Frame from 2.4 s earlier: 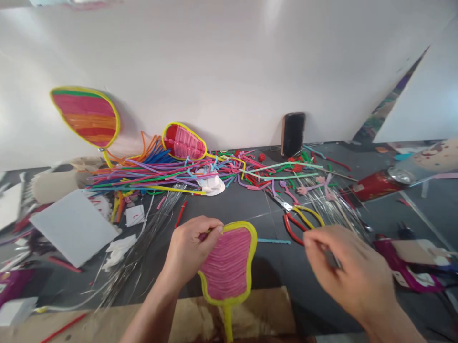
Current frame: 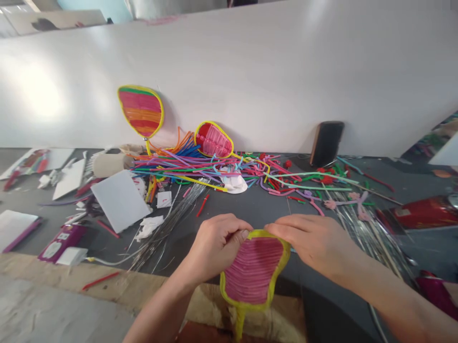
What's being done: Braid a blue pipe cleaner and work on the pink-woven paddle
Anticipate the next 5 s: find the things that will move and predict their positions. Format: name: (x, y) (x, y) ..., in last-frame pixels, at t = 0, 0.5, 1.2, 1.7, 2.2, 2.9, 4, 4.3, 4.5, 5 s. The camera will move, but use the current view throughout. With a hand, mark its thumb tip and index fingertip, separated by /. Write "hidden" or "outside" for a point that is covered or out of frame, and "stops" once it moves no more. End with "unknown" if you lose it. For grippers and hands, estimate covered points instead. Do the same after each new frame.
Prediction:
pink woven paddle with yellow rim and handle: (252, 272) (251, 275) (250, 273) (246, 271) (247, 271) (246, 268) (245, 272) (244, 272) (245, 271) (240, 267)
left hand: (244, 229)/(253, 235) (244, 231)/(253, 237) (245, 230)/(249, 239) (242, 229)/(246, 239) (246, 229)/(250, 237) (241, 227)/(241, 238) (243, 231)/(243, 242) (242, 231)/(242, 241) (244, 231)/(244, 241) (235, 228)/(237, 236)
right hand: (286, 230)/(266, 232) (286, 231)/(265, 233) (279, 231)/(262, 234) (269, 233)/(260, 236) (269, 232)/(259, 236) (290, 234)/(275, 226) (265, 233)/(259, 236) (262, 230)/(258, 237) (260, 232)/(256, 234) (263, 238)/(260, 220)

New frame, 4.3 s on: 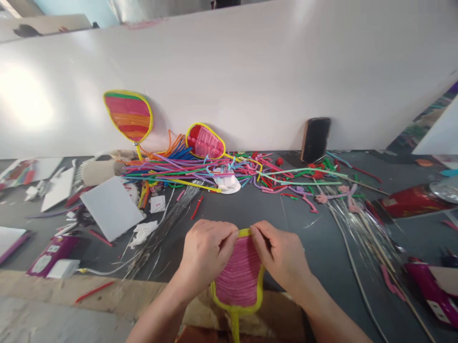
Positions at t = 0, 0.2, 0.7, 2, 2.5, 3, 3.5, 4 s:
right hand: (254, 230)/(251, 237) (252, 231)/(248, 234) (255, 237)/(253, 219) (261, 233)/(248, 225) (251, 224)/(249, 234) (247, 229)/(243, 231) (253, 233)/(250, 217) (258, 230)/(247, 237)

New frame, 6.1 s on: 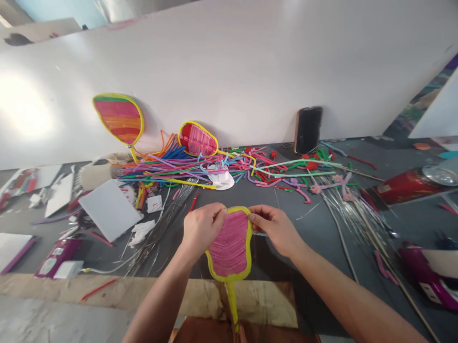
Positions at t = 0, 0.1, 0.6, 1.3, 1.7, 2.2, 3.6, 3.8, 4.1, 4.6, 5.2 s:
pink woven paddle with yellow rim and handle: (229, 248) (228, 249) (228, 249) (225, 236) (228, 236) (229, 237) (232, 238) (230, 234) stops
thin silver wire: (250, 215) (250, 219) (250, 227) (248, 226) (251, 226) (251, 226) (256, 229) (253, 226) (252, 229) (252, 224) (251, 222)
left hand: (222, 211)/(224, 217) (220, 213)/(223, 218) (218, 214)/(222, 220) (218, 203)/(221, 208) (221, 203)/(224, 207) (223, 203)/(226, 208) (229, 201)/(231, 207) (227, 199)/(228, 205) (225, 200)/(227, 206) (228, 199)/(229, 205) (225, 202)/(229, 205)
right hand: (248, 215)/(245, 214) (248, 221)/(245, 221) (246, 230)/(251, 234) (245, 226)/(246, 225) (248, 226)/(251, 233) (247, 225)/(252, 227) (250, 231)/(250, 227) (249, 226)/(247, 229) (247, 231)/(243, 230) (246, 226)/(250, 231) (251, 220)/(250, 227)

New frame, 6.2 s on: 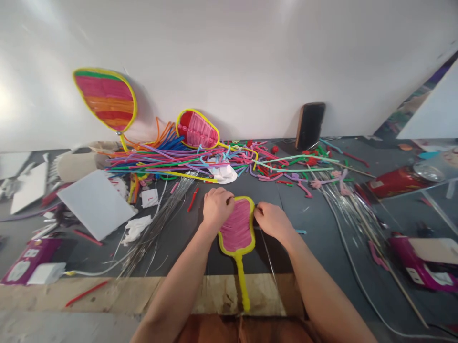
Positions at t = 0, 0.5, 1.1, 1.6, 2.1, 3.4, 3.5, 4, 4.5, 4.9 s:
thin silver wire: (255, 212) (256, 210) (255, 211) (257, 214) (259, 224) (258, 230) stops
left hand: (230, 198)/(234, 199) (232, 200)/(236, 201) (236, 203)/(243, 195) (241, 205)/(244, 197) (242, 205)/(244, 199) (253, 209)/(245, 198) (258, 214)/(245, 199) (255, 213)/(246, 199) stops
right hand: (258, 209)/(256, 216) (257, 208)/(255, 215) (257, 208)/(257, 214) (257, 213)/(257, 216) (266, 230)/(257, 223) (261, 241)/(253, 237) (261, 241)/(252, 237) (262, 246)/(253, 242) (266, 249)/(255, 242) (262, 254)/(252, 249)

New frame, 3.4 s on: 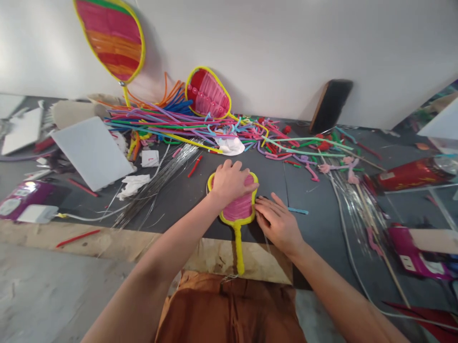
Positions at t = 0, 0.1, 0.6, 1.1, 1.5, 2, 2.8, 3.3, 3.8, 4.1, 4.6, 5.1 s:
thin silver wire: (256, 202) (255, 202) (255, 202) (255, 203) (255, 204) (254, 208) (252, 216) (253, 215) (251, 221) stops
right hand: (259, 211)/(250, 207) (259, 212)/(250, 208) (259, 216)/(250, 212) (263, 218)/(253, 211) (259, 223)/(249, 218) (253, 231)/(247, 223) (251, 222)/(253, 225) (255, 225)/(253, 227) (248, 228)/(253, 227) (246, 224)/(250, 226) stops

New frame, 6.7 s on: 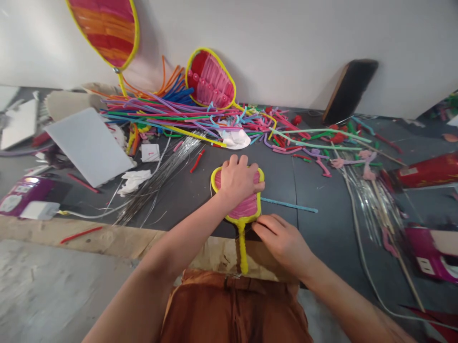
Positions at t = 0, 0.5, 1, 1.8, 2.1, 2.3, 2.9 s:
thin silver wire: (253, 223) (243, 225) (256, 222) (254, 219) (254, 215) stops
right hand: (260, 228)/(251, 228) (253, 233)/(244, 229) (263, 220)/(266, 229) (256, 217)/(251, 215) (257, 219)/(251, 217) (256, 220)/(251, 219) (251, 220)/(252, 220)

